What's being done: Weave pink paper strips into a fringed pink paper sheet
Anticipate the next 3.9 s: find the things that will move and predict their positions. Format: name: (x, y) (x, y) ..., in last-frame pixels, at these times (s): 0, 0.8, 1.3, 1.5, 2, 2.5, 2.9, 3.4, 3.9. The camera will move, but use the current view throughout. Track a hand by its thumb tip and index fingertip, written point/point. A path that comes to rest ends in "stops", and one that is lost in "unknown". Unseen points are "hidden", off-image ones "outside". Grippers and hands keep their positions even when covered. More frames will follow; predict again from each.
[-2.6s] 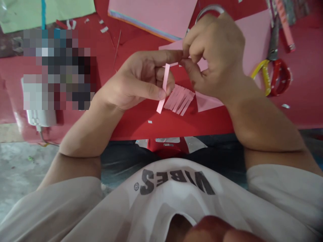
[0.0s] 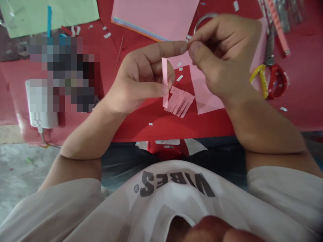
narrow pink paper strip: (165, 82) (176, 92) (176, 91) (176, 91) (179, 102) (164, 75) (158, 72) (162, 75) (174, 81)
left hand: (172, 89)/(189, 46) (178, 102)/(193, 40) (170, 97)/(195, 22) (171, 96)/(187, 25) (177, 108)/(189, 39) (172, 80)/(174, 66) (169, 57)/(172, 66) (169, 67)/(179, 52) (179, 89)/(179, 30)
right hand: (192, 47)/(188, 52) (197, 49)/(192, 60) (182, 74)/(177, 29) (189, 65)/(180, 37) (192, 50)/(186, 56) (197, 32)/(192, 37) (187, 51)/(180, 50) (184, 58)/(175, 56) (191, 52)/(184, 30)

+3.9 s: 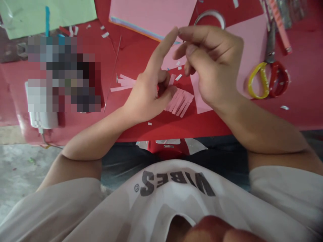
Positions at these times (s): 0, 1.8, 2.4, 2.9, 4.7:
narrow pink paper strip: (172, 81) hidden (183, 70) (181, 60) hidden
fringed pink paper sheet: (180, 102) (176, 88) (166, 58) (169, 65) (169, 70)
left hand: (177, 88)/(176, 29) (177, 88)/(178, 77) (155, 48)/(160, 54) (164, 56)/(166, 66) (167, 58)/(173, 67)

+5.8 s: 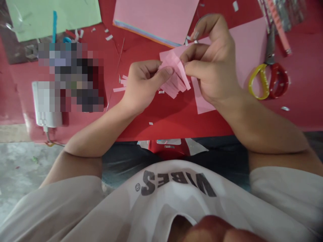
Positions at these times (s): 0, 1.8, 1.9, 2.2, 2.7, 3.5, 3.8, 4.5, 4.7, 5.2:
narrow pink paper strip: (182, 72) (158, 39) (167, 46) (176, 55) (171, 65) (174, 64) (175, 66) (176, 67) (176, 67) (179, 64)
fringed pink paper sheet: (172, 75) (153, 50) (158, 55) (164, 60) (163, 65) (165, 69) (165, 70) (167, 71) stops
left hand: (175, 65)/(165, 86) (151, 41)/(150, 56) (155, 44)/(156, 57) (163, 54)/(164, 63) (168, 58)/(165, 70) (173, 64)/(162, 75) (169, 64)/(159, 77) (169, 65)/(158, 76) (170, 63)/(156, 76) (173, 62)/(162, 73)

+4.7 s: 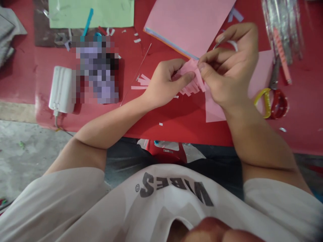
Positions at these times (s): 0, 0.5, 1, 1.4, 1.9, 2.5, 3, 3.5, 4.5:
narrow pink paper strip: (199, 77) (203, 75) (201, 79) (200, 74) (199, 78) (191, 78) (193, 84) (194, 85) hidden
fringed pink paper sheet: (189, 78) (191, 78) (189, 79) (191, 80) (189, 83) (183, 79) (187, 83) (188, 86) (188, 83)
left hand: (193, 73)/(179, 82) (197, 73)/(185, 80) (198, 71)/(181, 83) (199, 67)/(194, 75) (200, 75)/(192, 79) (188, 74)/(187, 75) (190, 80)/(190, 77) (191, 80)/(192, 78) (191, 71)/(187, 71)
right hand: (199, 68)/(219, 43) (202, 64)/(224, 41) (200, 66)/(219, 43) (203, 66)/(220, 44) (201, 66)/(220, 44) (122, 106)/(94, 102) (108, 112)/(91, 104) (115, 112)/(96, 104) (194, 63)/(183, 67)

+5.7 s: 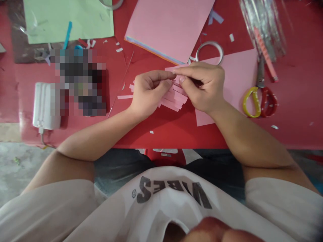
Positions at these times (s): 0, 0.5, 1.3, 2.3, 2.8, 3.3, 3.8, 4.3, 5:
narrow pink paper strip: (178, 81) (176, 81) (172, 85) (175, 92) (173, 90) (172, 88) (171, 86) (173, 87) (178, 86)
fringed pink paper sheet: (173, 94) (171, 94) (168, 93) (167, 96) (167, 83) (166, 85) (165, 88) (167, 87) (172, 89)
left hand: (169, 81)/(176, 78) (170, 76)/(173, 81) (169, 75)/(170, 82) (168, 79)/(168, 85) (167, 74)/(167, 72) unknown
right hand: (182, 76)/(172, 71) (185, 79)/(172, 74) (179, 85)/(167, 72) (183, 75)/(179, 72) (81, 109)/(77, 105) (143, 72)/(135, 68) (168, 77)/(170, 79) (172, 74)/(173, 78) (181, 71)/(184, 77)

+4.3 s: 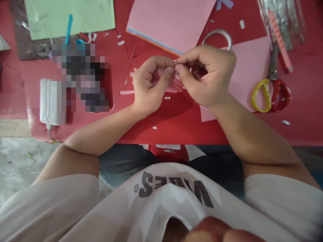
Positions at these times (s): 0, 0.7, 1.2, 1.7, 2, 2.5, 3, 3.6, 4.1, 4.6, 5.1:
narrow pink paper strip: (177, 81) (183, 79) (179, 76) (179, 80) (180, 82) (179, 83) (180, 83) (181, 82) (182, 81) (185, 79) (184, 78)
fringed pink paper sheet: (171, 81) (177, 83) (174, 85) (174, 87) (175, 88) (175, 88) (174, 89) (175, 88) (176, 88) (175, 86) (175, 85)
left hand: (174, 72)/(174, 68) (180, 76)/(177, 64) (178, 74)/(178, 68) (177, 77)/(182, 75) (178, 79)/(184, 75) (176, 79)/(184, 76) (180, 74)/(179, 79) (181, 74)/(181, 78) (180, 75)/(183, 75) (173, 66)/(169, 78) (171, 70)/(169, 75)
right hand: (177, 66)/(178, 70) (186, 63)/(189, 69) (185, 70)/(179, 73) (187, 74)/(182, 75) (189, 74)/(184, 75) (186, 74)/(182, 74) (184, 73)/(184, 77) (183, 75)/(180, 76) (184, 73)/(182, 78) (184, 73)/(183, 78) (185, 71)/(181, 75)

